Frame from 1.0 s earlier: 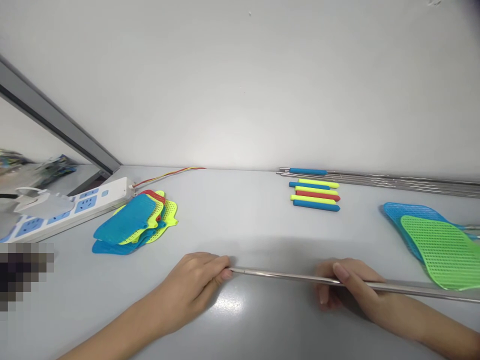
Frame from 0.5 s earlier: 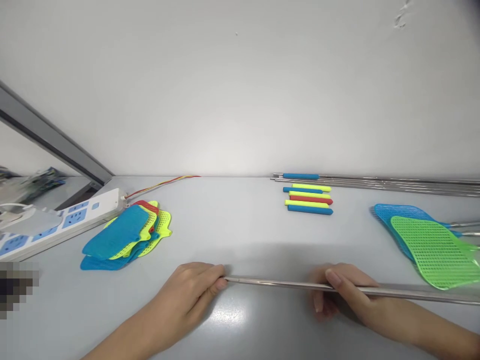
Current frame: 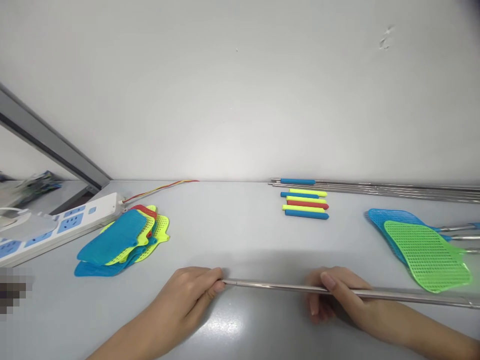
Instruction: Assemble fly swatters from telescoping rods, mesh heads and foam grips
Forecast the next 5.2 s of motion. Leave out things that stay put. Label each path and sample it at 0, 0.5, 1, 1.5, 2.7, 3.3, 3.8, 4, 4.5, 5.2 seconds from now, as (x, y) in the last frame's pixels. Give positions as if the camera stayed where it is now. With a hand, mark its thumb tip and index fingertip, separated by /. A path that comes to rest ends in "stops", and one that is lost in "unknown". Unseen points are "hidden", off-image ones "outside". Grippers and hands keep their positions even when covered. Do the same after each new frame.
silver telescoping metal rod: (356, 293) (355, 293) (354, 277) (365, 268) (406, 267) (428, 297) (425, 303) (421, 302) (441, 315) (455, 328)
left hand: (222, 286)/(215, 301) (223, 289)/(214, 307) (224, 286)/(214, 304) (222, 279)/(216, 294) (234, 256)/(235, 273) (232, 277)/(214, 296) (234, 280)/(216, 301) (234, 281)/(216, 303) (235, 285)/(219, 310) (237, 289)/(218, 313)
right hand: (319, 275)/(314, 318) (316, 275)/(312, 318) (315, 262)/(316, 306) (314, 252)/(324, 288) (323, 238)/(327, 267) (328, 256)/(320, 307) (327, 264)/(318, 316) (326, 264)/(318, 319) (323, 271)/(324, 325) (324, 277)/(330, 333)

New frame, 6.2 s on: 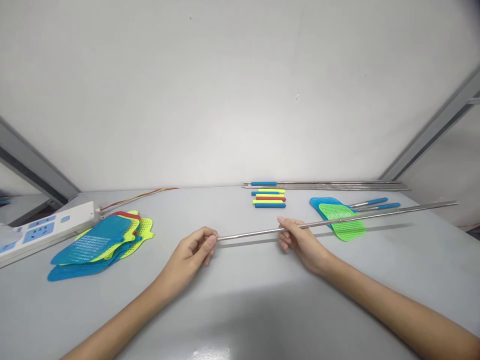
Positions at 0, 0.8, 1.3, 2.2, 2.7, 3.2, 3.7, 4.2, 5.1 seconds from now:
silver telescoping metal rod: (325, 223) (305, 215) (311, 216) (315, 217) (314, 218) (316, 218) (316, 219) (316, 220) (324, 214)
left hand: (215, 238)/(218, 243) (222, 249)/(224, 253) (222, 252)/(214, 270) (229, 272)/(214, 295) (229, 271)/(213, 294) (229, 269)/(213, 292) (229, 270)/(213, 292) (229, 268)/(212, 291) (232, 266)/(219, 289)
right hand: (281, 218)/(290, 236) (310, 196)/(319, 207) (313, 196)/(323, 211) (317, 195)/(324, 214) (315, 197)/(324, 216) (313, 199)/(322, 218) stops

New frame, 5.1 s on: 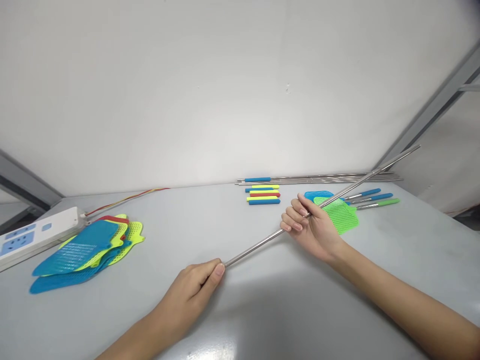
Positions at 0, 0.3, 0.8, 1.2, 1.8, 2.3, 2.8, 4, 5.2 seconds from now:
silver telescoping metal rod: (315, 211) (320, 207) (307, 209) (305, 212) (310, 228) (315, 232) (320, 231) (315, 211) (299, 233)
left hand: (224, 269)/(211, 293) (224, 263)/(230, 266) (223, 264)/(225, 277) (236, 283)/(224, 308) (238, 297)/(229, 320) (237, 299)/(228, 322) (238, 298)/(229, 321) (242, 289)/(226, 314) (230, 296)/(220, 320)
right hand: (301, 195)/(310, 216) (300, 195)/(304, 205) (310, 187)/(312, 191) (316, 186)/(323, 201) (312, 210)/(323, 227) (311, 216)/(321, 236) (310, 221)/(321, 244) (304, 201)/(317, 217) (298, 214)/(310, 228)

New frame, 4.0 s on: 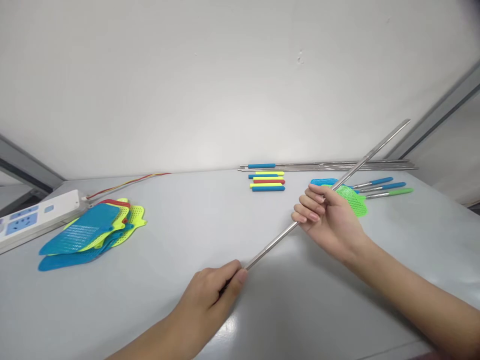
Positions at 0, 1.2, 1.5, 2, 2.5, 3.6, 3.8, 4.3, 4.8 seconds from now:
silver telescoping metal rod: (325, 197) (305, 220) (304, 225) (311, 224) (317, 220) (317, 222) (317, 222) (310, 214) (311, 212)
left hand: (244, 274)/(228, 297) (232, 279)/(222, 302) (231, 280)/(223, 304) (231, 280)/(223, 303) (230, 280)/(222, 302) (232, 279)/(222, 301) (232, 278)/(221, 301) (238, 278)/(224, 303) (240, 269)/(239, 284)
right hand: (313, 187)/(326, 204) (304, 200)/(316, 215) (299, 210)/(311, 224) (301, 210)/(314, 227) (302, 209)/(314, 228) (300, 212)/(310, 232) (299, 212)/(308, 232) (295, 205)/(305, 222) (309, 190)/(320, 205)

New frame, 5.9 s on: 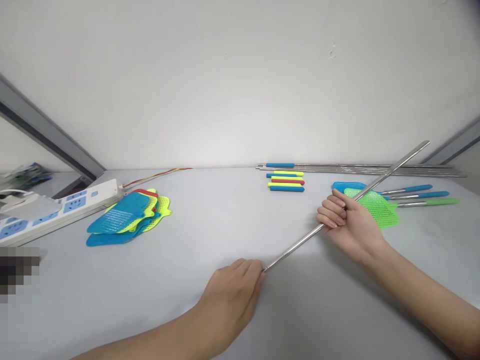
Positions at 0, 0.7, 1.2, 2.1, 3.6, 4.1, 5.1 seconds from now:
silver telescoping metal rod: (343, 210) (352, 214) (346, 218) (337, 205) (335, 211) (340, 211) (340, 213)
left hand: (260, 278)/(257, 293) (260, 283)/(255, 299) (262, 281)/(255, 299) (261, 261)/(259, 272) (253, 260)/(251, 270) (253, 259)/(248, 273) (255, 259)/(247, 275)
right hand: (334, 191)/(346, 207) (333, 204)/(341, 226) (329, 207)/(336, 228) (345, 176)/(355, 191) (350, 183)/(357, 204) (356, 181)/(360, 205) (351, 187)/(355, 212)

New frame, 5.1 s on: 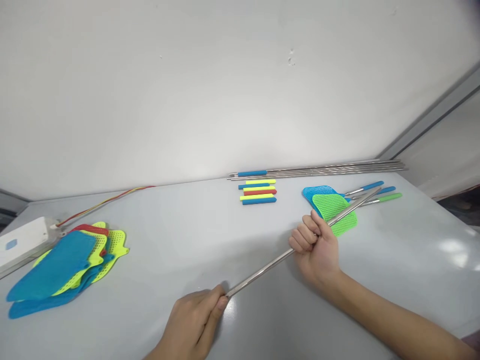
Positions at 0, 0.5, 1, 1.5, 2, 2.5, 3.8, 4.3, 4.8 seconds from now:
silver telescoping metal rod: (305, 241) (305, 243) (303, 246) (298, 250) (294, 251) (290, 253) (286, 256) (287, 258) (283, 261)
left hand: (224, 301)/(217, 321) (223, 303)/(217, 320) (222, 303)/(216, 320) (222, 302)/(217, 320) (222, 301)/(218, 318) (223, 300)/(222, 310) (223, 302)/(221, 316) stops
right hand: (314, 212)/(318, 237) (312, 215)/(317, 240) (310, 217)/(314, 242) (305, 223)/(307, 247) (299, 225)/(302, 249) (292, 228)/(298, 250) (287, 233)/(288, 256) (282, 238)/(284, 261) (273, 243)/(275, 267)

